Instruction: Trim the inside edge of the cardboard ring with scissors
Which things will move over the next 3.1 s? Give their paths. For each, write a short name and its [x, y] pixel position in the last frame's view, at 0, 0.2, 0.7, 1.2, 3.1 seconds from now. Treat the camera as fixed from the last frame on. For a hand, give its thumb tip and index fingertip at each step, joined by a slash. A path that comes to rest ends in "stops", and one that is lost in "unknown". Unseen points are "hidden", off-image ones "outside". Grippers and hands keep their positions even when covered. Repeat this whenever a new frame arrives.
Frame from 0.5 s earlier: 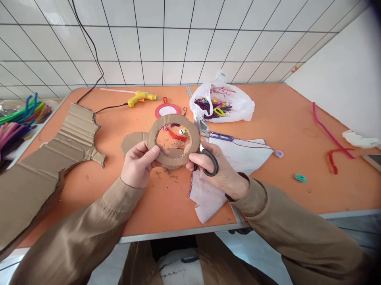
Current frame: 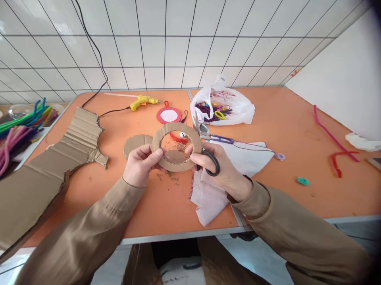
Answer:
cardboard ring: [177, 147] [180, 140] [180, 143] [176, 142] [187, 150]
black-handled scissors: [201, 148] [207, 144] [208, 145] [214, 146] [178, 162]
left hand: [166, 149]/[165, 153] [169, 155]/[167, 152] [172, 161]/[171, 153] [168, 155]/[166, 151] [176, 156]/[157, 155]
right hand: [188, 156]/[188, 154] [189, 153]/[189, 151] [190, 155]/[190, 153] [193, 156]/[187, 155] [173, 165]/[167, 163]

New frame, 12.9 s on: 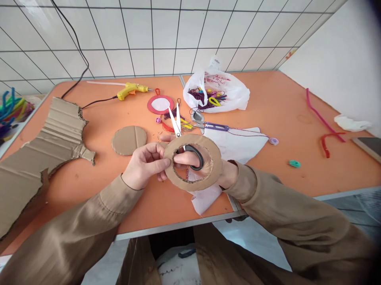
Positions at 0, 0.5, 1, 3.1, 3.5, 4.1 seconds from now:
cardboard ring: [193, 162] [197, 170] [198, 171] [170, 138] [165, 131] [169, 126]
black-handled scissors: [182, 141] [183, 143] [183, 144] hidden [172, 144] [197, 131]
left hand: [178, 160]/[163, 160] [180, 167]/[163, 163] [178, 166]/[164, 164] [156, 148]/[147, 152] [153, 143]/[150, 145] [162, 144]/[155, 146]

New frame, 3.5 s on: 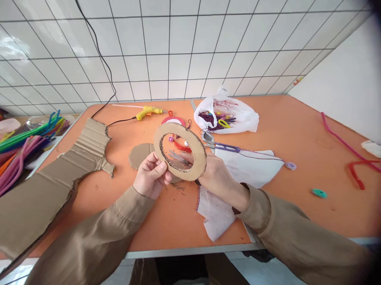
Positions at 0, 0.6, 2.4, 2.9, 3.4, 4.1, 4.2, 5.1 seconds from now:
cardboard ring: [180, 151] [183, 146] [189, 155] [188, 166] [195, 173] [193, 174] [192, 173] [180, 182]
black-handled scissors: [185, 162] [209, 152] hidden [186, 167] [183, 172] [182, 172] [182, 171] [180, 167]
left hand: [169, 162]/[166, 162] [177, 162]/[169, 163] [170, 164]/[165, 164] [178, 169]/[171, 165] [182, 171]/[175, 168] [181, 171]/[173, 168] [182, 172]/[173, 169] [182, 172]/[172, 161]
right hand: [189, 165]/[178, 158] [191, 161]/[188, 151] unknown

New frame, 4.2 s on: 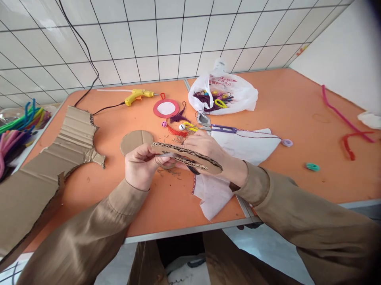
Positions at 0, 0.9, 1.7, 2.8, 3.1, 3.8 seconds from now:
cardboard ring: [186, 158] [174, 168] [186, 161] [181, 137] [183, 139] [188, 146]
black-handled scissors: [176, 158] [174, 153] [187, 167] [186, 150] [186, 146] hidden
left hand: [175, 158]/[166, 155] [176, 157]/[164, 147] [178, 162]/[167, 156] [169, 154]/[164, 145] [171, 156]/[166, 150] [174, 155]/[161, 154]
right hand: [173, 161]/[171, 156] [180, 155]/[169, 149] [172, 161]/[171, 158] unknown

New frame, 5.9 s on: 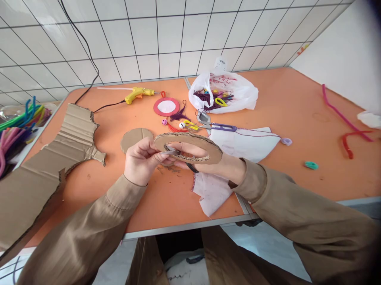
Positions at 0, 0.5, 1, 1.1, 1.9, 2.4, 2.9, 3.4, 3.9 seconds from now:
cardboard ring: [188, 148] [188, 144] [170, 159] [168, 158] [176, 160] [171, 171] [177, 134] [150, 115] [195, 151]
black-handled scissors: [179, 155] hidden hidden hidden [192, 141] [193, 144] [196, 144] [191, 145] [219, 120]
left hand: [174, 153]/[164, 153] [173, 151]/[163, 151] [151, 139]/[156, 132] [149, 140]/[154, 133] [166, 146]/[166, 132] [170, 150]/[166, 135] [165, 146]/[161, 143] [156, 136]/[149, 137] [170, 154]/[176, 148]

